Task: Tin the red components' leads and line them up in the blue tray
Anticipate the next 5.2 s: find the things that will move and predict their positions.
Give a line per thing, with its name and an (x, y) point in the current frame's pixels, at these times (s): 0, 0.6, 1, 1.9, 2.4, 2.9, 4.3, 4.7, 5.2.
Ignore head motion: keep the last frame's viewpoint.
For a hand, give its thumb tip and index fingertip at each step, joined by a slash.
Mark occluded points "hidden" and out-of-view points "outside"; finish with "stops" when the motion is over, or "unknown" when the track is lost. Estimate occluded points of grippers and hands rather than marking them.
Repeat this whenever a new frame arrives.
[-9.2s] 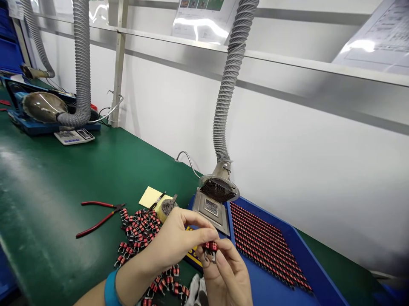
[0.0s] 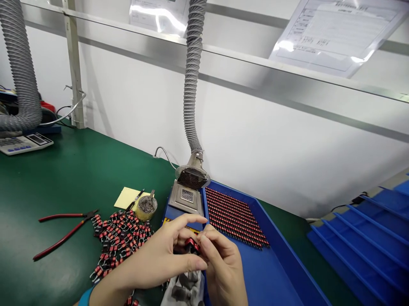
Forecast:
red and black coil component: (192, 245) (195, 244) (192, 240) (182, 236) (180, 233) (180, 233) hidden hidden hidden
left hand: (204, 266)/(207, 223) (205, 252)/(208, 226) (202, 245)/(207, 241) (199, 235)/(196, 248) (197, 232)/(194, 245) (196, 233)/(194, 248) (194, 241)/(194, 258) (196, 241)/(197, 258) (196, 239)/(198, 256)
right hand: (202, 236)/(197, 249) (205, 236)/(200, 243) (205, 235)/(200, 242) (199, 239)/(199, 246) (201, 239)/(201, 236) (201, 249)/(200, 251) (206, 237)/(202, 260) (203, 245)/(198, 249) (203, 245)/(199, 243)

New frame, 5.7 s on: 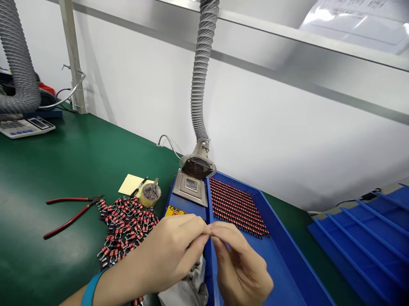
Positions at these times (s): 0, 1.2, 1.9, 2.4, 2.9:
red and black coil component: hidden hidden (195, 238) (201, 222) (183, 226)
left hand: (206, 231)/(207, 249) (208, 236)/(204, 253) (211, 236)/(206, 252) (210, 233)/(211, 203) (193, 204)/(190, 209)
right hand: (212, 237)/(209, 237) (214, 231)/(208, 247) (243, 234)/(236, 244) (209, 224)/(204, 211) (191, 227)/(191, 221)

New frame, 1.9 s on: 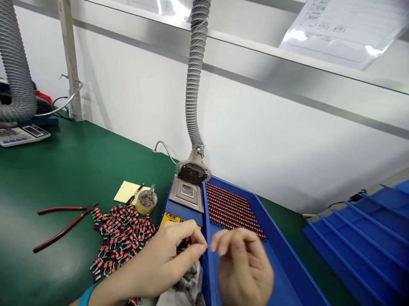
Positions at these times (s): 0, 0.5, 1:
red and black coil component: (189, 243) (195, 227) (177, 231)
left hand: (204, 240)/(199, 257) (203, 238)/(204, 208) (186, 209)/(184, 214)
right hand: (234, 237)/(228, 247) (202, 229)/(198, 216) (185, 233)/(185, 227)

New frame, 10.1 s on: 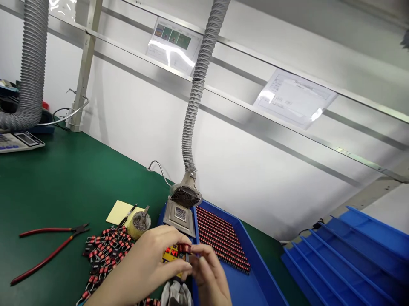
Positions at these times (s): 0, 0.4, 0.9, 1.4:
red and black coil component: (184, 249) (196, 257) (185, 256) (197, 253)
left hand: (188, 261)/(193, 250) (196, 273)/(213, 256) (189, 228)/(184, 234) (209, 262)/(204, 232)
right hand: (198, 256)/(188, 254) (204, 259)/(203, 256) (191, 257)/(191, 255) (213, 256)/(208, 253)

